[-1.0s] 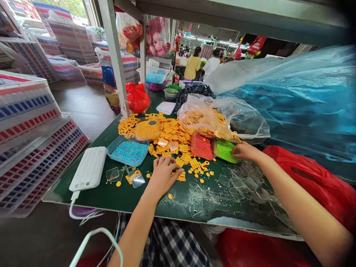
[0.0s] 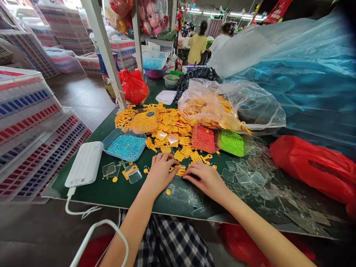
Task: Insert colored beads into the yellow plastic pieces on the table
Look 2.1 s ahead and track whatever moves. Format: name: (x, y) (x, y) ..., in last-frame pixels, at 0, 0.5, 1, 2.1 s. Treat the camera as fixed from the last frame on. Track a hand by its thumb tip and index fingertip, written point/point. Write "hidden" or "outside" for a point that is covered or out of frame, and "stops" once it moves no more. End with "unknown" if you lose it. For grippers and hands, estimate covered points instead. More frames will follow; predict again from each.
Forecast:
yellow slotted plastic piece: (181, 171) (181, 170) (180, 170) (158, 173)
left hand: (178, 167)/(178, 165) (179, 167)/(178, 166) (179, 168)/(178, 167) (198, 174)/(197, 174)
right hand: (182, 176)/(184, 177) (182, 176)/(181, 176) (184, 176)/(179, 175) (204, 156)/(201, 158)

